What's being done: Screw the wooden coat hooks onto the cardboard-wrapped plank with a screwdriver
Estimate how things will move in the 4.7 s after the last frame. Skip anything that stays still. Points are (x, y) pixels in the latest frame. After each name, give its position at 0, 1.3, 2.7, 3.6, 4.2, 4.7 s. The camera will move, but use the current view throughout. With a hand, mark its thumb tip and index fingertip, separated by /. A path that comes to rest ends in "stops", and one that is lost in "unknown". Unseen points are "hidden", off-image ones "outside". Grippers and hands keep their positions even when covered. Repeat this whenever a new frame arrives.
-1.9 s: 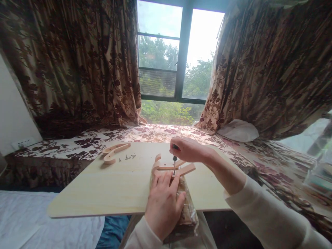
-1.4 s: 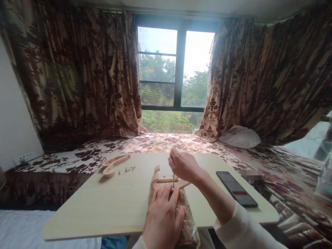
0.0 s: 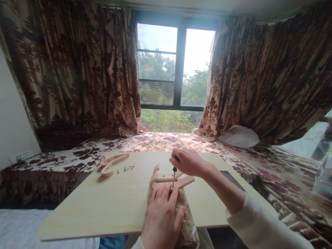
left hand: (178, 207)/(180, 185) (178, 208)/(180, 184) (179, 209)/(179, 185) (185, 213)/(179, 189) (178, 208)/(180, 186) (178, 207)/(182, 184)
right hand: (170, 163)/(172, 158) (170, 164)/(171, 161) (171, 164)/(172, 160) (170, 161)/(173, 165) (171, 163)/(172, 158) (173, 163)/(173, 158)

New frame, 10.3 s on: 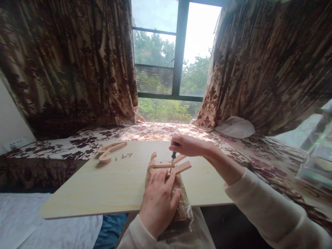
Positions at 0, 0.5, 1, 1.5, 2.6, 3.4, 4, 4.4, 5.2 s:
black-handled screwdriver: (174, 156) (173, 156) (174, 156) (173, 155) (174, 156) (182, 161) (181, 180) (178, 184) (177, 186)
left hand: (176, 189)/(177, 172) (176, 189)/(177, 171) (176, 189)/(177, 171) (176, 189)/(177, 172) (176, 189)/(177, 171) (177, 188)/(179, 170) (171, 194)/(171, 180) (172, 195)/(175, 182) (173, 196)/(177, 185)
right hand: (169, 151)/(169, 148) (169, 152)/(169, 149) (169, 151)/(169, 147) (169, 150)/(169, 146) (172, 152)/(172, 149) (186, 160)/(182, 162) (183, 185)/(176, 183) (178, 192)/(170, 182) (177, 191)/(168, 180)

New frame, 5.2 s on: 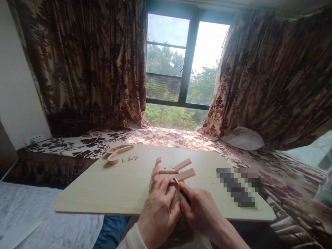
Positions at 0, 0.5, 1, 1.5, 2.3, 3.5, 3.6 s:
black-handled screwdriver: (182, 192) (180, 190) (187, 171) (186, 174) (181, 168) (177, 164) (175, 163)
left hand: (178, 202)/(182, 191) (178, 199)/(181, 191) (179, 201)/(179, 182) (185, 202)/(182, 180) (182, 202)/(179, 180) stops
right hand: (182, 197)/(173, 186) (181, 194)/(174, 189) (188, 174)/(182, 170) (188, 174)/(184, 172) (183, 167)/(179, 168) (170, 159)/(173, 157) (170, 158)/(172, 155)

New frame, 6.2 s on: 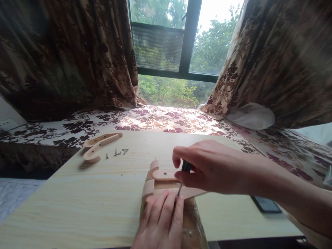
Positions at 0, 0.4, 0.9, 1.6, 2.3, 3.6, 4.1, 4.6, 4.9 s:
black-handled screwdriver: (184, 174) (182, 180) (184, 175) (183, 173) (175, 182) (181, 178) (185, 180) (184, 181) (184, 184)
left hand: (181, 229)/(182, 201) (193, 241)/(185, 200) (193, 241)/(185, 199) (192, 238)/(187, 197) (190, 238)/(185, 196) (192, 237)/(186, 197) (193, 239)/(188, 198) (189, 232)/(184, 194) (190, 234)/(186, 195)
right hand: (180, 175)/(182, 171) (175, 170)/(181, 167) (179, 173)/(178, 161) (175, 169)/(175, 156) (164, 181)/(163, 167) (173, 174)/(174, 162) (178, 173)/(185, 168) (177, 178)/(181, 168) (181, 178)/(183, 174)

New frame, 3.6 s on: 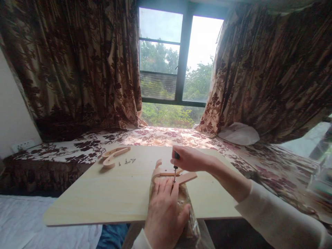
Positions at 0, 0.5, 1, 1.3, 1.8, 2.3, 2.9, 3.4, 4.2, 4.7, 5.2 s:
right hand: (171, 163)/(171, 158) (173, 162)/(178, 160) (173, 163)/(175, 160) (175, 162)/(176, 162) (178, 161)/(175, 162) (175, 160)/(177, 163) (177, 162)/(176, 160) (179, 170)/(181, 170) (170, 166)/(169, 162) (175, 166)/(174, 163) (173, 164)/(175, 163)

